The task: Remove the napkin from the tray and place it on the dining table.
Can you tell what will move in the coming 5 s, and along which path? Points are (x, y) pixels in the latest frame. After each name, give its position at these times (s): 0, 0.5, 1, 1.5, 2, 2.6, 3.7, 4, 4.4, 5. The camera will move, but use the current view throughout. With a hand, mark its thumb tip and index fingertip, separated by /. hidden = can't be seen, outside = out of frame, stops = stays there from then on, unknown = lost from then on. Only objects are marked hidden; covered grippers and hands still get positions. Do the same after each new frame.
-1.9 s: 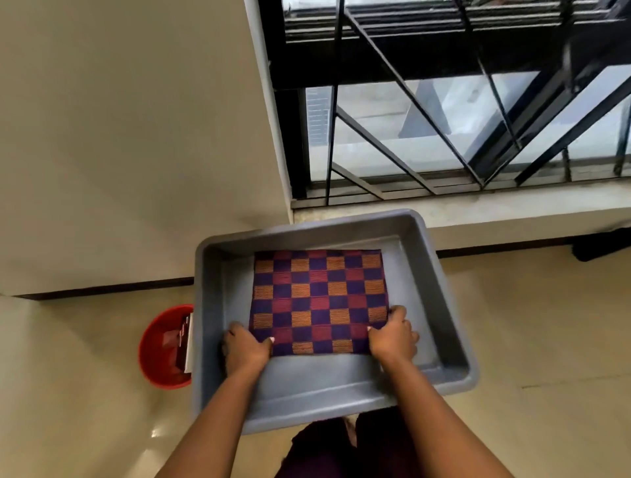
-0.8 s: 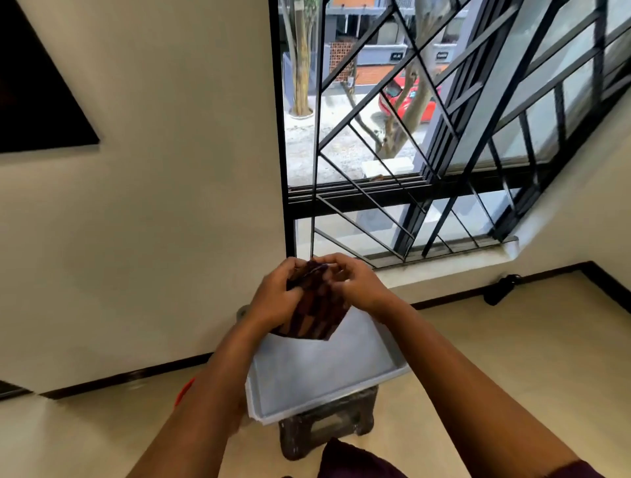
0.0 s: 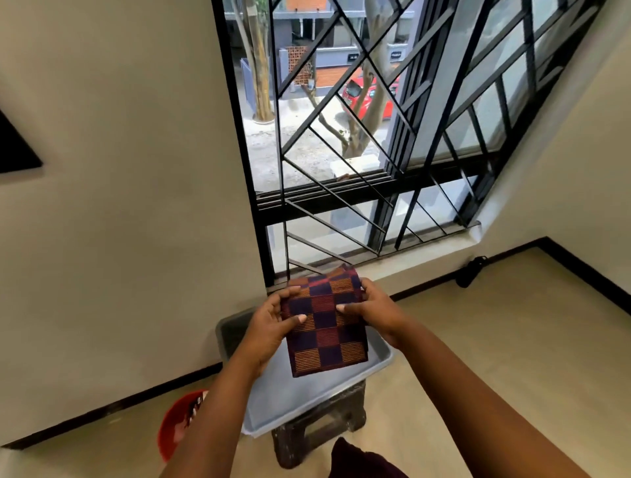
purple and orange checkered napkin: (326, 323) (402, 322) (568, 331) outside outside outside hidden hidden hidden hidden
left hand: (304, 321)/(300, 292) (385, 309)/(392, 299) (547, 311)/(543, 310) outside outside outside unknown
right hand: (339, 309)/(343, 284) (426, 327)/(415, 306) (578, 342)/(584, 346) outside outside outside unknown

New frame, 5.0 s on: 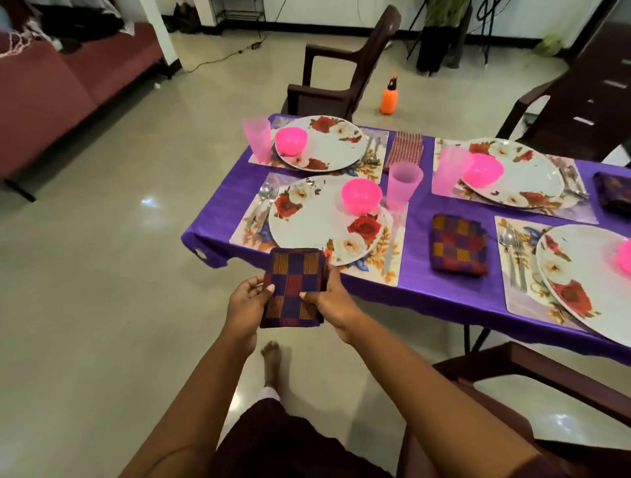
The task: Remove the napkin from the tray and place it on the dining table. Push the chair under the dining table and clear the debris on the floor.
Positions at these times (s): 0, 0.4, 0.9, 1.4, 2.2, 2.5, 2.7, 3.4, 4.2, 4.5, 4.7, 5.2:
purple and orange checkered napkin: (295, 287) (240, 200) (230, 191) (233, 194) (231, 200) stops
left hand: (271, 287)/(270, 280) (219, 207)/(221, 189) (214, 204)/(220, 192) (240, 207)/(246, 188) (340, 217)/(359, 200) (427, 343)/(457, 328) (497, 455)/(537, 446) outside unknown
right hand: (302, 294)/(315, 264) (243, 215)/(249, 193) (224, 202)/(229, 181) (230, 211)/(244, 183) (378, 284)/(386, 258) (505, 447)/(532, 427) outside outside unknown

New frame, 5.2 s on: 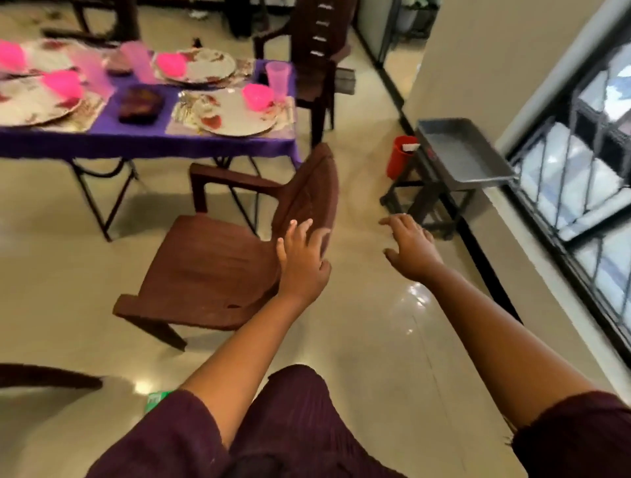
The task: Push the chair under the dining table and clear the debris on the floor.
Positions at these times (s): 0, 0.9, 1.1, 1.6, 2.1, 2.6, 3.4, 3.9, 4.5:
brown plastic armchair: (251, 261) (232, 263) (210, 272) (190, 275) (204, 283) (233, 264) (223, 249) (215, 232) (211, 225)
left hand: (322, 263)/(324, 233) (301, 255)/(301, 245) (236, 291)/(242, 279) (189, 322)/(205, 296) (124, 364)/(159, 345) (157, 320)/(173, 310) (144, 278)/(160, 274) (129, 265)/(153, 242) (148, 255)/(161, 233)
right hand: (383, 252)/(382, 221) (314, 237)/(305, 227) (271, 273)/(263, 263) (263, 274)/(252, 269) (227, 336)/(231, 336) (262, 303)/(253, 295) (246, 272)/(239, 272) (239, 250)/(234, 251) (236, 251)/(223, 244)

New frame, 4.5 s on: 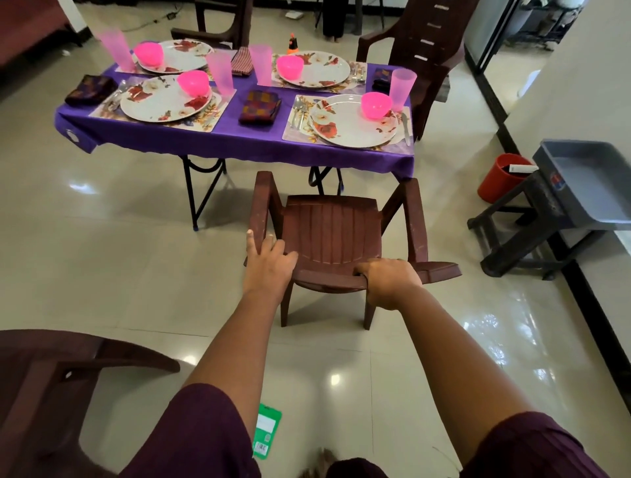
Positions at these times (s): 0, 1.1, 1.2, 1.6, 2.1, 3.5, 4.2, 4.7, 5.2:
brown plastic armchair with sticker: (44, 394) (44, 394) (44, 394) outside outside (131, 240) (154, 218) (157, 218) (161, 221)
left hand: (278, 276)/(292, 253) outside outside outside outside outside/(2, 273) (16, 233)/(40, 225) (13, 240)/(26, 233) outside/(54, 228)
right hand: (371, 286)/(354, 275) outside outside outside outside (46, 282)/(58, 266) (105, 231)/(116, 220) (108, 243)/(117, 221) (112, 243)/(121, 224)

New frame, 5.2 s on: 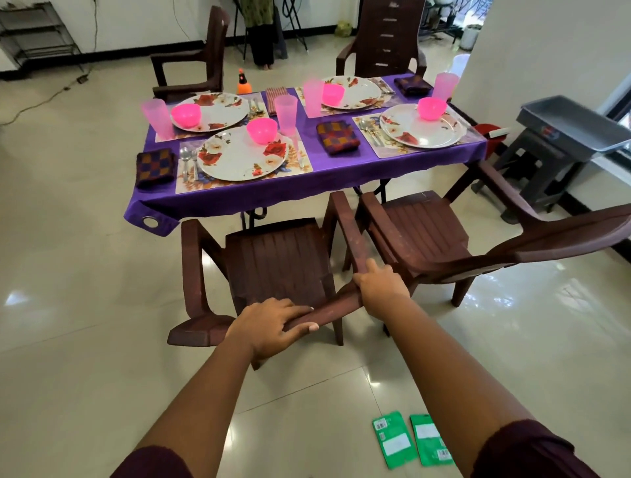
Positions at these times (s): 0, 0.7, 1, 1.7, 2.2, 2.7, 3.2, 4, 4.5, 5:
brown plastic armchair with sticker: (279, 276) (303, 276) stops
left hand: (315, 325)/(312, 304) (515, 279)/(496, 248) outside outside outside (558, 103)/(552, 85) (487, 63)/(482, 43) (424, 17)/(414, 10) outside/(385, 0) outside
right hand: (370, 295)/(355, 276) (557, 297)/(541, 248) outside outside outside (603, 94)/(600, 76) (518, 55)/(512, 43) (442, 6)/outside outside outside/(380, 6)

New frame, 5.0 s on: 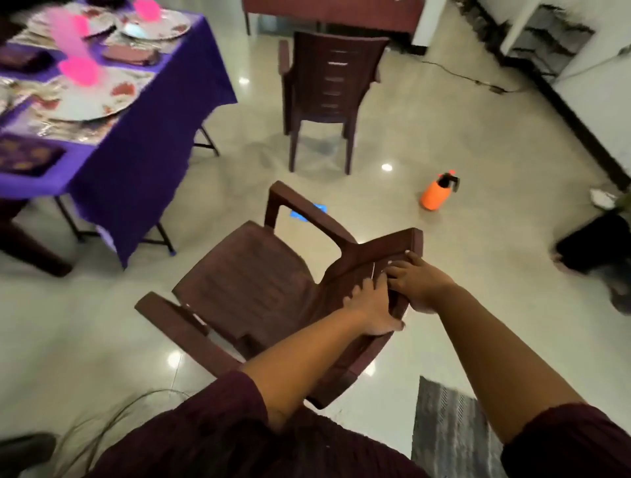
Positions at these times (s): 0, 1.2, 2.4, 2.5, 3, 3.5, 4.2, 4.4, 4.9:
dark brown plastic armchair: (291, 301) (232, 206) (220, 177) (211, 174) (208, 177) (212, 180) (207, 184) stops
dark brown plastic armchair: (327, 89) (327, 89) (327, 89) (327, 89) (327, 89) (327, 89) (327, 89) (327, 89) (334, 73)
left hand: (408, 321)/(383, 271) (291, 163)/(290, 144) (280, 116)/(274, 119) (272, 112)/(266, 115) (271, 116)/(264, 118) (275, 116)/(265, 117) (268, 50)/(260, 48) (301, 41)/(293, 31) (319, 46)/(317, 50)
right hand: (406, 290)/(381, 276) (305, 128)/(296, 133) (292, 99)/(276, 105) (285, 92)/(270, 100) (281, 104)/(269, 107) (282, 103)/(270, 106) (283, 57)/(272, 50) (317, 42)/(309, 25) (342, 42)/(338, 43)

